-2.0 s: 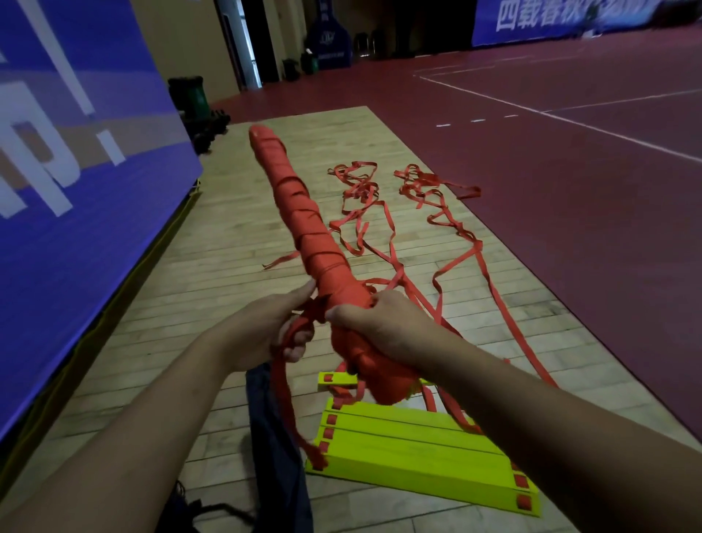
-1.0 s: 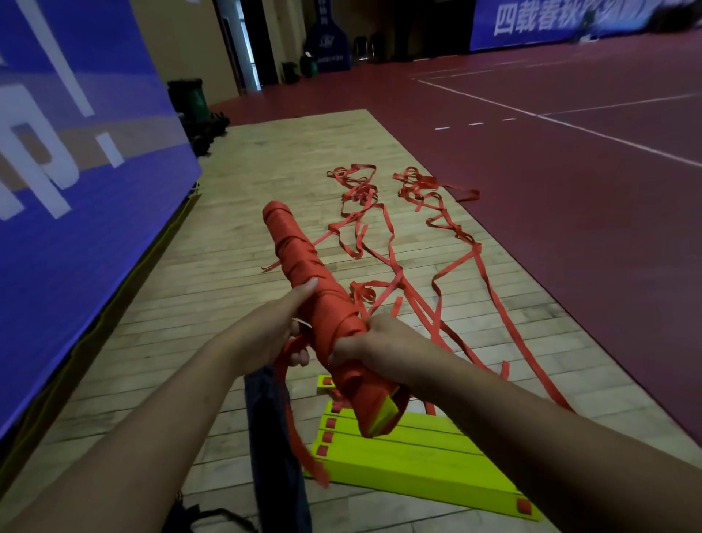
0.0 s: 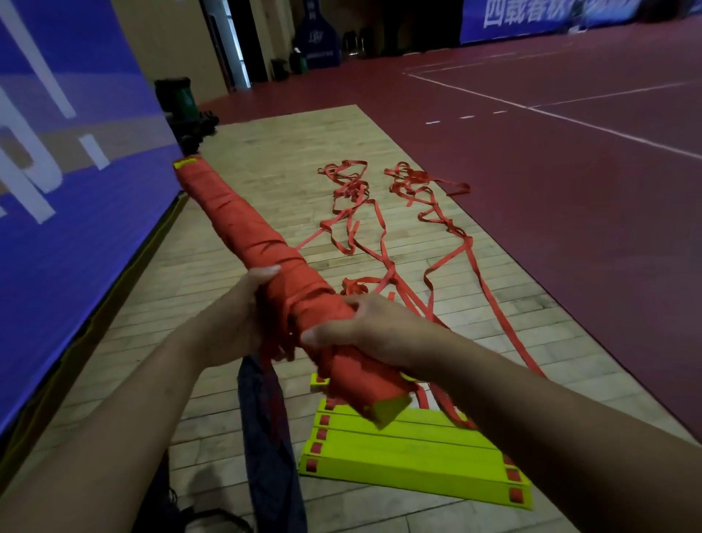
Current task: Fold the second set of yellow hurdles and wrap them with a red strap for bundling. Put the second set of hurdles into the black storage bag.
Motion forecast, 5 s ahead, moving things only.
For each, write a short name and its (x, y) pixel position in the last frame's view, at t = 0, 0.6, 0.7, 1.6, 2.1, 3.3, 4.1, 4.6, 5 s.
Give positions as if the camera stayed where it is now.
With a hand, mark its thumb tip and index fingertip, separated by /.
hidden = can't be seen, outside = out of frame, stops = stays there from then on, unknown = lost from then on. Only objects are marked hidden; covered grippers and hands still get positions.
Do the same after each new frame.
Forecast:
bundle of hurdles wrapped in red strap: (292, 288) (271, 274) (280, 279) (273, 262) (290, 260) (321, 277) (257, 306) (254, 397) (207, 433)
left hand: (295, 270)/(310, 295) (303, 278)/(299, 299) (301, 278)/(309, 291) (304, 271)/(293, 291) (290, 286)/(298, 301) (304, 305)/(310, 310) (288, 355)/(289, 334) (192, 377)/(183, 397) (119, 493)/(113, 509)
right hand: (305, 344)/(315, 336) (295, 322)/(331, 312) (303, 315)/(315, 341) (297, 328)/(335, 306) (305, 328)/(330, 340) (332, 331)/(352, 334) (247, 294)/(248, 319) (212, 380)/(253, 406) (183, 424)/(204, 438)

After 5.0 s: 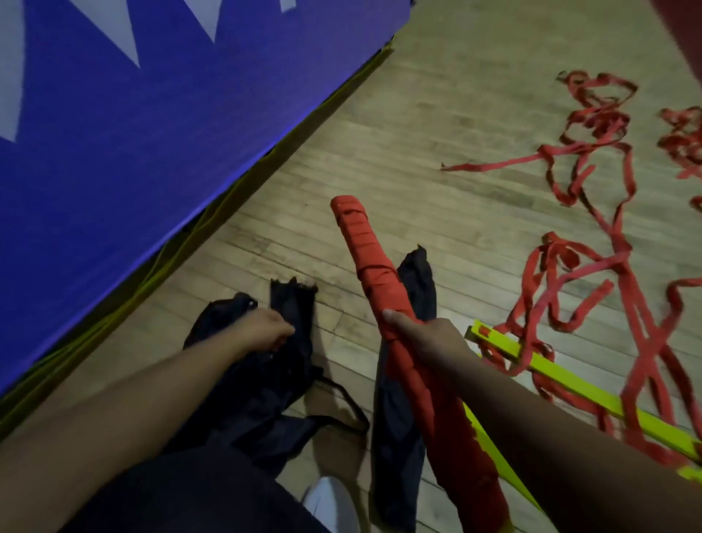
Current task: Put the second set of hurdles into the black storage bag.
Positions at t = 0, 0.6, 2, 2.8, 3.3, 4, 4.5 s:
bundle of hurdles wrapped in red strap: (410, 346) (402, 357) outside outside outside outside outside
black drawstring storage bag: (263, 390) (273, 394) outside outside outside outside outside
left hand: (292, 335)/(284, 345) (289, 332)/(290, 331) outside outside outside outside outside
right hand: (390, 320)/(404, 349) (385, 326)/(400, 354) outside outside outside outside outside

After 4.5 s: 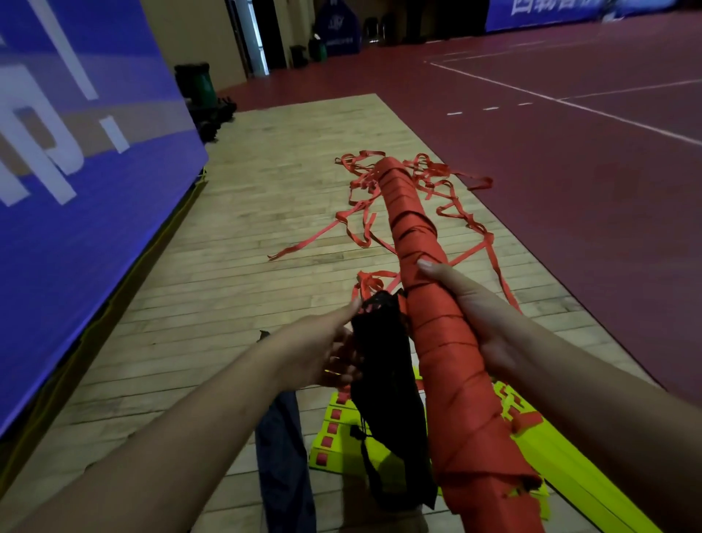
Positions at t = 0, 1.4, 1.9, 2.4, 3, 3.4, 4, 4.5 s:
bundle of hurdles wrapped in red strap: (439, 324) (427, 357) (414, 345) (361, 360) (412, 348) (398, 337) (367, 376) (375, 392)
black drawstring storage bag: (389, 396) (355, 360) (321, 372) (303, 385) (356, 385) (342, 379) (298, 377) (287, 406)
left hand: (367, 300)/(362, 347) (297, 312)/(318, 296) (292, 313)/(301, 320) (271, 310)/(284, 305) (343, 330)/(355, 332) (340, 316)/(351, 325) (214, 288)/(223, 278) (224, 286)/(225, 288)
right hand: (411, 269)/(402, 294) (394, 310)/(392, 328) (378, 315)/(384, 335) (336, 362)/(346, 374) (384, 299)/(383, 319) (365, 320)/(372, 335) (348, 398)/(372, 387) (358, 421)/(383, 405)

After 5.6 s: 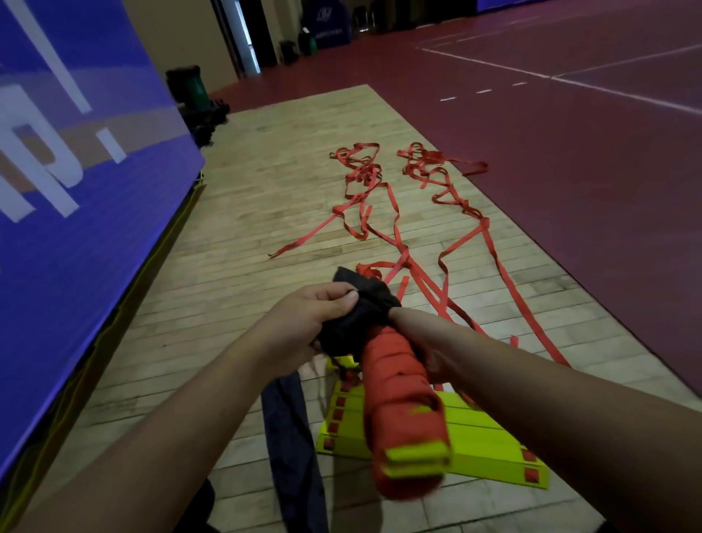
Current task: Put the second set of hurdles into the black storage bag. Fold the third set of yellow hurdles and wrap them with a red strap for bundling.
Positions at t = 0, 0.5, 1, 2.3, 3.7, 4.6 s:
bundle of hurdles wrapped in red strap: (397, 390) (384, 303) (345, 301) hidden hidden hidden
black drawstring storage bag: (356, 319) (373, 364) (356, 369) (156, 391) (250, 423) (250, 423)
set of yellow hurdle slats on red straps: (455, 437) (455, 437) (455, 437) (455, 437) (422, 429) (379, 318)
left hand: (361, 299)/(376, 308) (313, 254)/(327, 270) (277, 280)/(296, 275) (239, 356)/(235, 354) (336, 434)/(328, 443) (269, 272)/(295, 299)
right hand: (361, 323)/(355, 340) (429, 290)/(427, 296) (408, 274)/(399, 283) (223, 290)/(220, 296) (418, 475)/(422, 460) (383, 308)/(384, 296)

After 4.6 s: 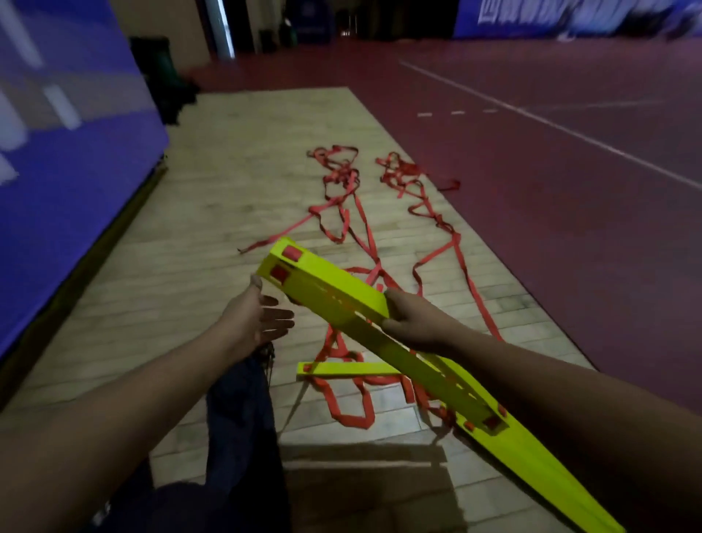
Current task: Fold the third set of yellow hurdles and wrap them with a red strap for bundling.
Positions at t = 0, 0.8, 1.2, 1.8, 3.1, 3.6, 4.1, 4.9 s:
set of yellow hurdle slats on red straps: (378, 330) (402, 276) (392, 296) (377, 303) (334, 311) (365, 324) (387, 329) (383, 323)
left hand: (258, 272)/(283, 303) (381, 253)/(390, 254) (383, 268)/(385, 255) (390, 270)/(369, 244) (285, 230)/(291, 233) (299, 305)/(301, 301) (322, 268)/(351, 278) (348, 255)/(350, 264)
right hand: (379, 319)/(379, 307) (419, 232)/(398, 229) (404, 252)/(403, 244) (394, 266)/(394, 277) (363, 307)/(364, 316) (406, 263)/(395, 253) (429, 273)/(410, 255) (426, 269)/(421, 268)

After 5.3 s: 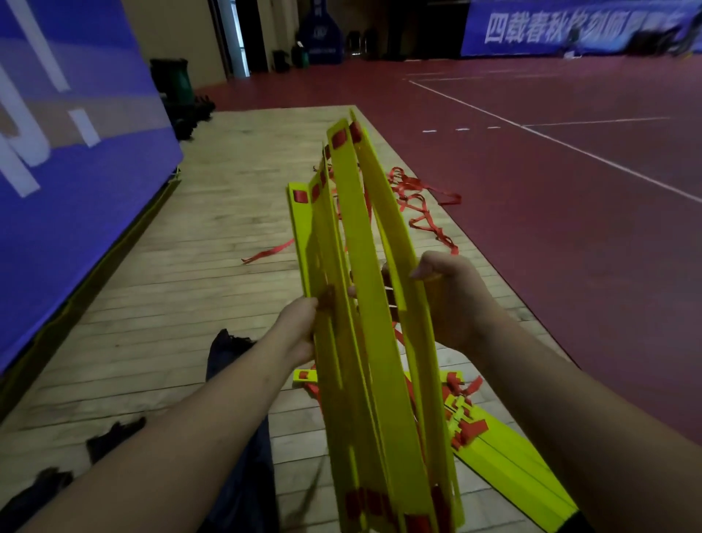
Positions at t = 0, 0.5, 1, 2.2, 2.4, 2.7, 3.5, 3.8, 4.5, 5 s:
set of yellow hurdle slats on red straps: (371, 330) (381, 341) (374, 336) (356, 332) (354, 327) (346, 310) (332, 309) (332, 313) (349, 328) (363, 331)
left hand: (337, 292)/(354, 295) (363, 288)/(375, 293) (332, 274)/(353, 281) (324, 265)/(352, 274) (328, 268)/(353, 273) (331, 266)/(353, 271) (312, 249)/(328, 263) (322, 249)/(330, 258) (312, 245)/(326, 259) (276, 215)/(305, 221)
right hand: (410, 273)/(398, 277) (414, 268)/(377, 270) (386, 294)/(374, 288) (358, 287)/(348, 297) (347, 303)/(352, 300) (340, 303)/(338, 270) (342, 295)/(335, 322) (332, 307)/(334, 308) (345, 351)/(349, 346) (365, 369)/(372, 375)

